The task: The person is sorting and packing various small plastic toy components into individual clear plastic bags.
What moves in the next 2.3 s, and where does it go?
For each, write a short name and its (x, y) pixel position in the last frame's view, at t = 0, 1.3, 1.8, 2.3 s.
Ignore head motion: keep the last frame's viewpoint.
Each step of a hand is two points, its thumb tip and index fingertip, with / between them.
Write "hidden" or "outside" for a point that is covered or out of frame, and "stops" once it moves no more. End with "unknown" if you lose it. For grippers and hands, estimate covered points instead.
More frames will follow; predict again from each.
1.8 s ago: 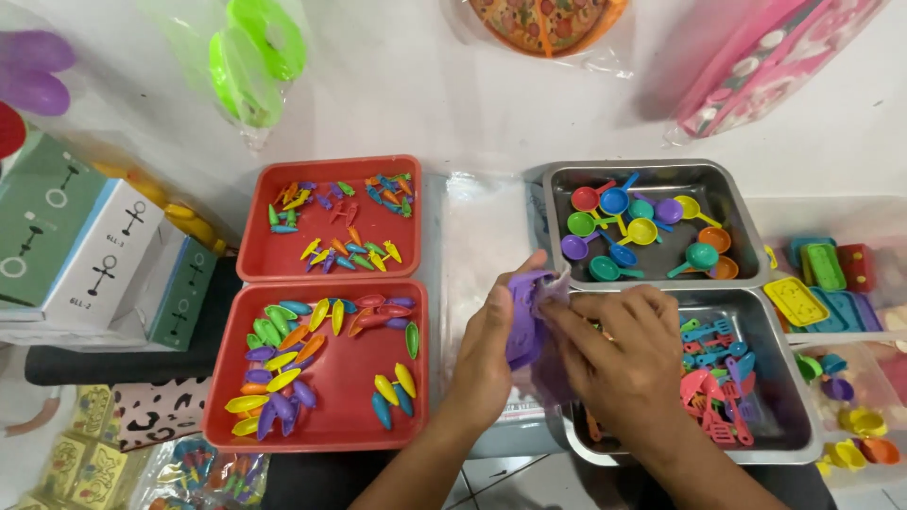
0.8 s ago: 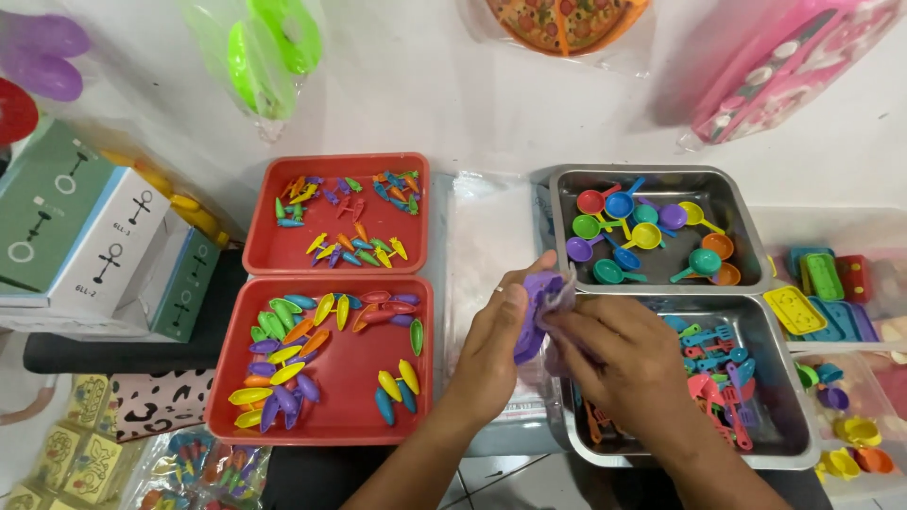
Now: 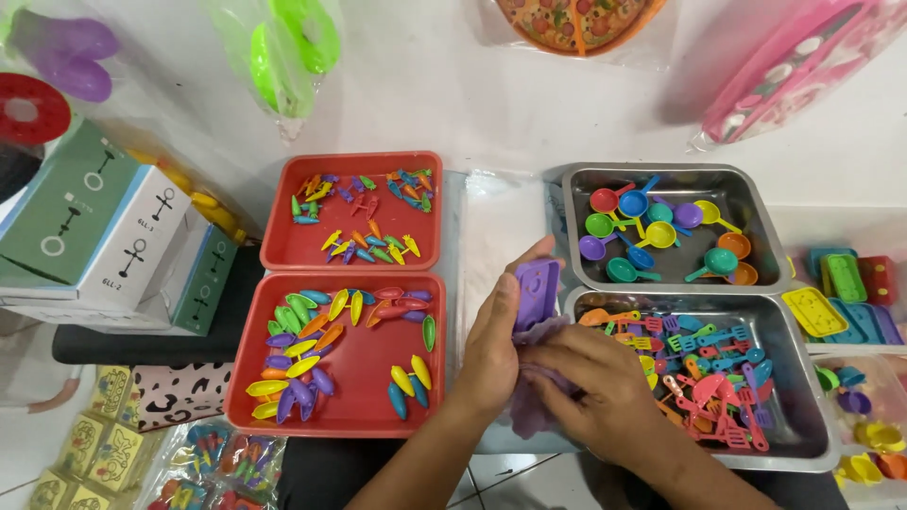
purple and grey cloth: (536, 375) (609, 337) (586, 334) (584, 327)
left hand: (503, 279)/(547, 244) (596, 341)/(587, 310) (607, 339)/(578, 316) (598, 300)/(570, 310)
right hand: (533, 379)/(523, 359) (631, 313)/(621, 291) (626, 303)/(611, 308) (614, 301)/(612, 301)

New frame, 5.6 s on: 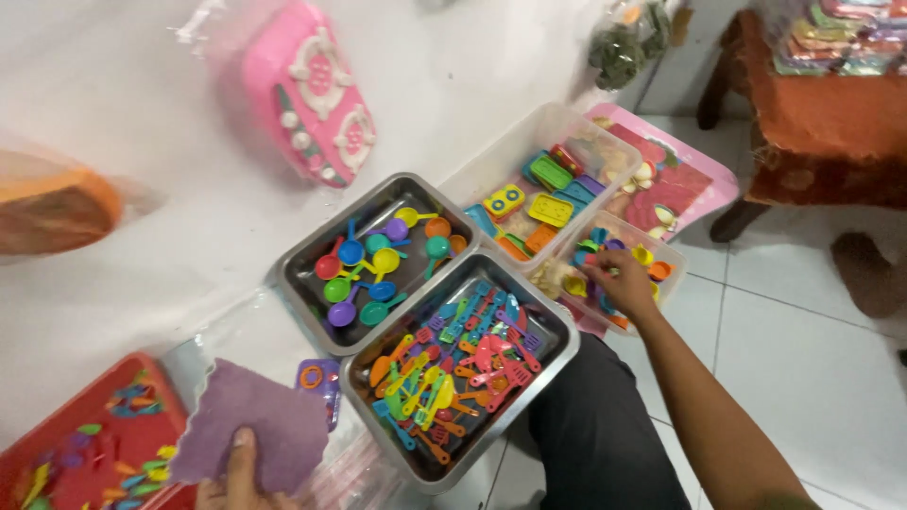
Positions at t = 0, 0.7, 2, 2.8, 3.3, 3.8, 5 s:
purple and grey cloth: (255, 425) (201, 426) (281, 412) (298, 411) (295, 423) (290, 426) (280, 401)
small red toy cup: (592, 262) (176, 487) (296, 367) (297, 396) (309, 404) (310, 400) (299, 391)
left hand: (232, 447)/(226, 426) (174, 449)/(208, 435) (255, 451)/(265, 424) (300, 417)/(309, 402) (299, 434)/(294, 411) (287, 429)/(294, 428) (286, 430)/(305, 410)
right hand: (588, 270)/(594, 266) (207, 509)/(190, 505) (310, 391)/(296, 348) (334, 425)/(288, 386) (346, 419)/(310, 386) (330, 421)/(291, 394) (321, 400)/(298, 374)

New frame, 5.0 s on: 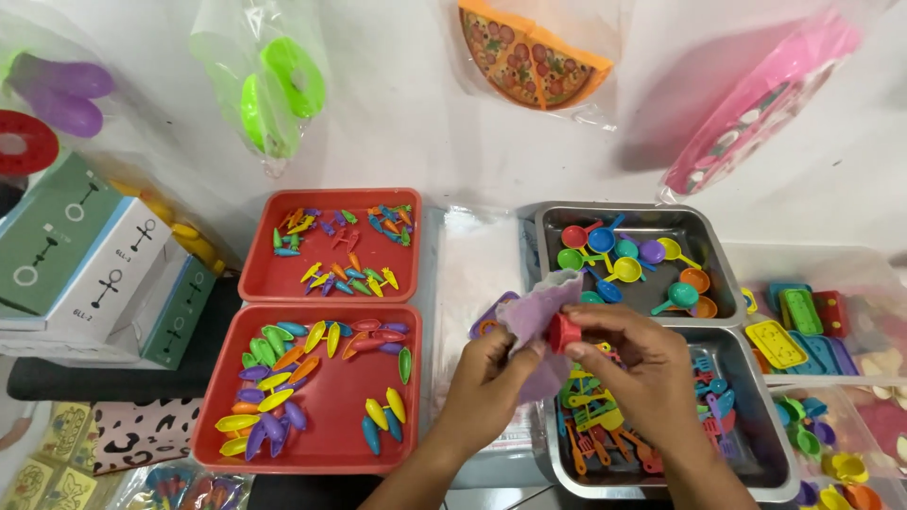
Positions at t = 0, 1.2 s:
small red toy cup: (563, 333) (539, 336)
left hand: (532, 354)/(550, 351) (537, 356)/(533, 316)
right hand: (574, 354)/(575, 320) (548, 360)/(551, 318)

